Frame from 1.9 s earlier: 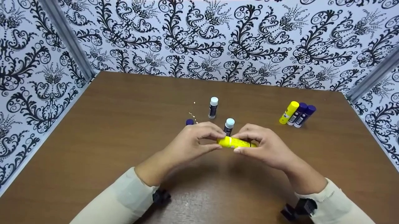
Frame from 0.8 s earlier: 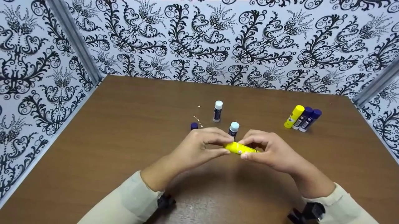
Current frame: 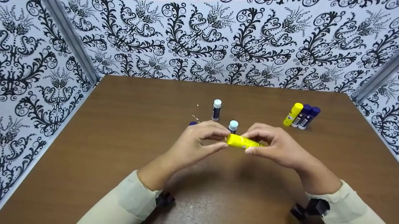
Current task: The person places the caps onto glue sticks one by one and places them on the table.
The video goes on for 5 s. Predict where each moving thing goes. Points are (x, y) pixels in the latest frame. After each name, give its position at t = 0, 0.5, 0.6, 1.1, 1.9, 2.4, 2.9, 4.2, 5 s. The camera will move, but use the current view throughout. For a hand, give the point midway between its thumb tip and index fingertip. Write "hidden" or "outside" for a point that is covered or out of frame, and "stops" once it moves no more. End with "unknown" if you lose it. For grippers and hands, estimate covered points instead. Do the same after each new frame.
yellow glue stick: (246, 143) (251, 137) (252, 136) (258, 129) (281, 115) (302, 104) (312, 103) (333, 106) (325, 114)
left hand: (231, 143) (230, 139) (229, 138) (222, 126) (220, 120) (219, 120) (218, 118) (220, 122) (220, 127)
right hand: (244, 147) (248, 141) (249, 140) (256, 135) (280, 116) (301, 105) (312, 102) (333, 104) (327, 114)

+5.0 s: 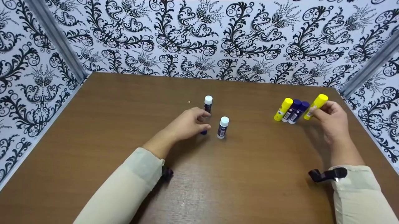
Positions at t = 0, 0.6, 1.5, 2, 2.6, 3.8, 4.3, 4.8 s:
yellow glue stick: (314, 108) (309, 112) (306, 115) (306, 115) (304, 116) stops
left hand: (211, 123) (213, 125) (211, 129) (211, 130) (209, 133) (209, 133) stops
right hand: (316, 109) (310, 112) (306, 115) (306, 116) (306, 116) (311, 108) (317, 103) (320, 100)

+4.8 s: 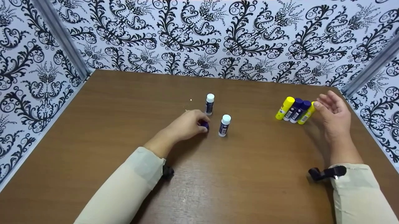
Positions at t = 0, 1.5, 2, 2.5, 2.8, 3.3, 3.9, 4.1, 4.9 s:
right hand: (322, 99) (313, 91) (304, 92) (297, 93) (287, 96) (275, 98) (261, 100) (253, 100) (236, 109)

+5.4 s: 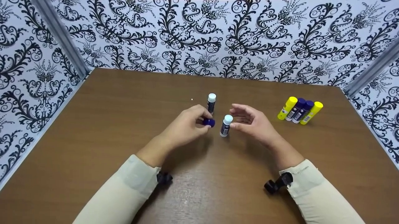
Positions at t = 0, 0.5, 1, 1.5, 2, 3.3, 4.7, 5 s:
purple glue stick: (226, 126) (226, 126) (226, 126) (226, 126) (226, 126) (232, 124) (238, 122) (237, 122)
right hand: (232, 117) (228, 123) (226, 126) (226, 129) (226, 129) (232, 126) (235, 122) (234, 123)

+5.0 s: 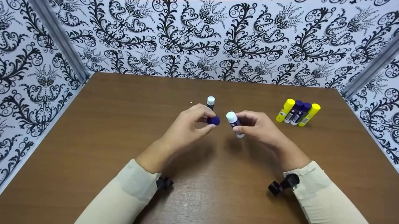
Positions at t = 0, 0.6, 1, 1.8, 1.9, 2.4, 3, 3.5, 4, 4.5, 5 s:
purple glue stick cap: (214, 121) (215, 121) (215, 122) (217, 124) (217, 124) (218, 126) (219, 128) (219, 129) (220, 130) stops
purple glue stick: (236, 124) (234, 126) (233, 127) (232, 129) (232, 129) (231, 131) (232, 132) stops
left hand: (217, 124) (219, 125) (218, 126) (218, 128) (219, 129) (220, 130) (221, 132) (222, 133) (222, 134) (222, 135) (223, 137)
right hand: (233, 126) (231, 127) (230, 129) (228, 132) (227, 133) (228, 134) (228, 135) stops

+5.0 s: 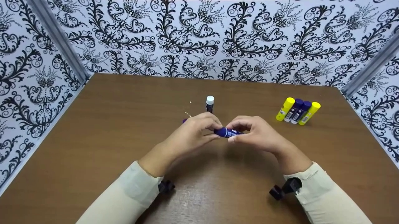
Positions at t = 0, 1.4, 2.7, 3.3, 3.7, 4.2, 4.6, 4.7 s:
purple glue stick cap: (221, 132) (223, 124) (232, 117) (234, 115) (234, 115) (235, 114) (236, 113) (237, 113)
purple glue stick: (232, 133) (233, 128) (240, 124) (240, 123) stops
left hand: (222, 136) (220, 122) (208, 102) (201, 106) (199, 108) (196, 111) (196, 115) (196, 116)
right hand: (228, 137) (230, 132) (237, 127) (237, 125) (236, 125) (237, 125) stops

